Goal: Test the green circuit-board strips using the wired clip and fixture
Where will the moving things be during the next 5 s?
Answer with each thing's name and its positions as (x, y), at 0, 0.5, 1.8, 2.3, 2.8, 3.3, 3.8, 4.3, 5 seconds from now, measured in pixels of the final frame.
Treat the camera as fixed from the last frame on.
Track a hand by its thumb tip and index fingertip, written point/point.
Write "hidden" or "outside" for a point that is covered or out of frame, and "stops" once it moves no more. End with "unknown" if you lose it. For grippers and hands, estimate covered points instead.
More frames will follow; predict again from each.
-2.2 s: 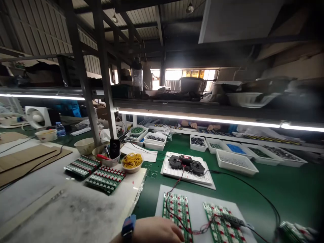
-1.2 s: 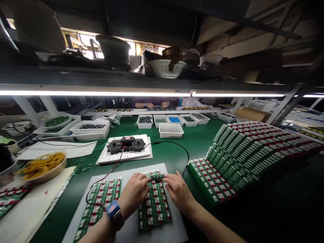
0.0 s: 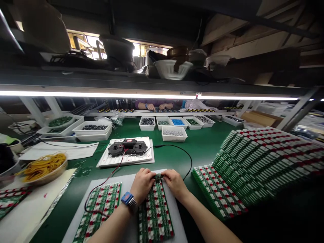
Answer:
left hand: (153, 178)/(157, 176) (155, 177)/(156, 176) (154, 178)/(156, 176) (154, 178)/(156, 177) (154, 178)/(156, 176) (154, 178)/(156, 176) (155, 183)/(158, 181) (153, 184)/(156, 184) (154, 184)/(158, 181)
right hand: (165, 177)/(160, 176) (162, 170)/(161, 178) (161, 171)/(160, 177) (162, 171)/(160, 177) (162, 171)/(160, 177) (161, 171)/(160, 177) (161, 177)/(161, 182) (162, 176)/(161, 182) (159, 177)/(160, 182)

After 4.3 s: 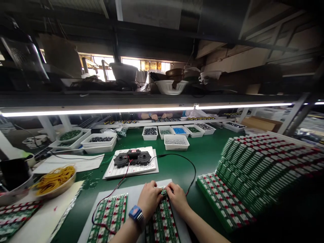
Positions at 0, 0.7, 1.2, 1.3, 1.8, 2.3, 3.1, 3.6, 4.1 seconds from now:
left hand: (159, 194)/(162, 194) (159, 195)/(164, 191) (159, 195)/(163, 191) (159, 195)/(163, 191) (159, 194)/(163, 192) (160, 193)/(162, 192) (161, 202)/(164, 199) stops
right hand: (167, 186)/(167, 193) (165, 187)/(166, 192) (166, 186)/(166, 193) (166, 186)/(166, 192) (167, 186)/(167, 193) (167, 186)/(167, 192) (168, 195)/(169, 198) (168, 193)/(170, 197) (165, 193)/(168, 198)

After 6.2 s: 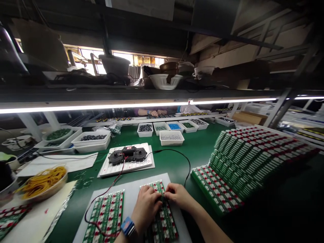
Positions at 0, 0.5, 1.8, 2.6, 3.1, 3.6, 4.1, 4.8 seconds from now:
wired test clip: (163, 197) (163, 197) (163, 195) (164, 197) (166, 204) stops
left hand: (159, 202)/(162, 198) (159, 201)/(162, 201) (159, 199)/(163, 198) (160, 200)/(163, 198) (161, 207)/(164, 207) stops
right hand: (165, 194)/(167, 197) (165, 192)/(167, 195) (166, 190)/(167, 196) (166, 192)/(167, 197) (167, 199)/(169, 203) stops

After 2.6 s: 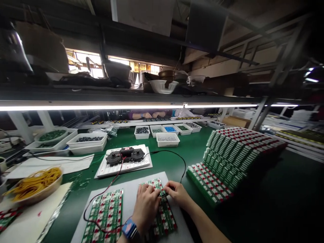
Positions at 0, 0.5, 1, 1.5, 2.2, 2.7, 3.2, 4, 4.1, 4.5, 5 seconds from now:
wired test clip: (163, 193) (164, 199) (161, 199) (162, 199) (162, 199) (162, 198) (166, 206) stops
left hand: (158, 196)/(161, 194) (160, 202)/(162, 202) (160, 203)/(162, 202) (160, 203)/(162, 201) (160, 203)/(161, 201) (160, 201)/(161, 201) (162, 209)/(164, 208) (161, 209)/(164, 208) (160, 209)/(164, 205) (158, 207)/(162, 204) (160, 210)/(165, 205)
right hand: (164, 188)/(165, 193) (165, 195)/(167, 198) (161, 195)/(167, 197) (164, 194)/(168, 197) (165, 195)/(168, 197) (166, 196)/(166, 197) (170, 204)/(168, 203) (164, 202)/(168, 203) (163, 201)/(168, 203) (164, 200)/(166, 203) (167, 199)/(170, 204)

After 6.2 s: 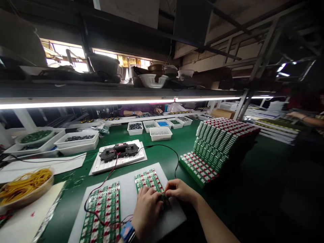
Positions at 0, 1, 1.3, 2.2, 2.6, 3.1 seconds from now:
left hand: (160, 201)/(163, 200) (160, 201)/(162, 201) (160, 201)/(161, 201) (160, 202)/(162, 201) (159, 201)/(161, 201) (162, 207)/(164, 207)

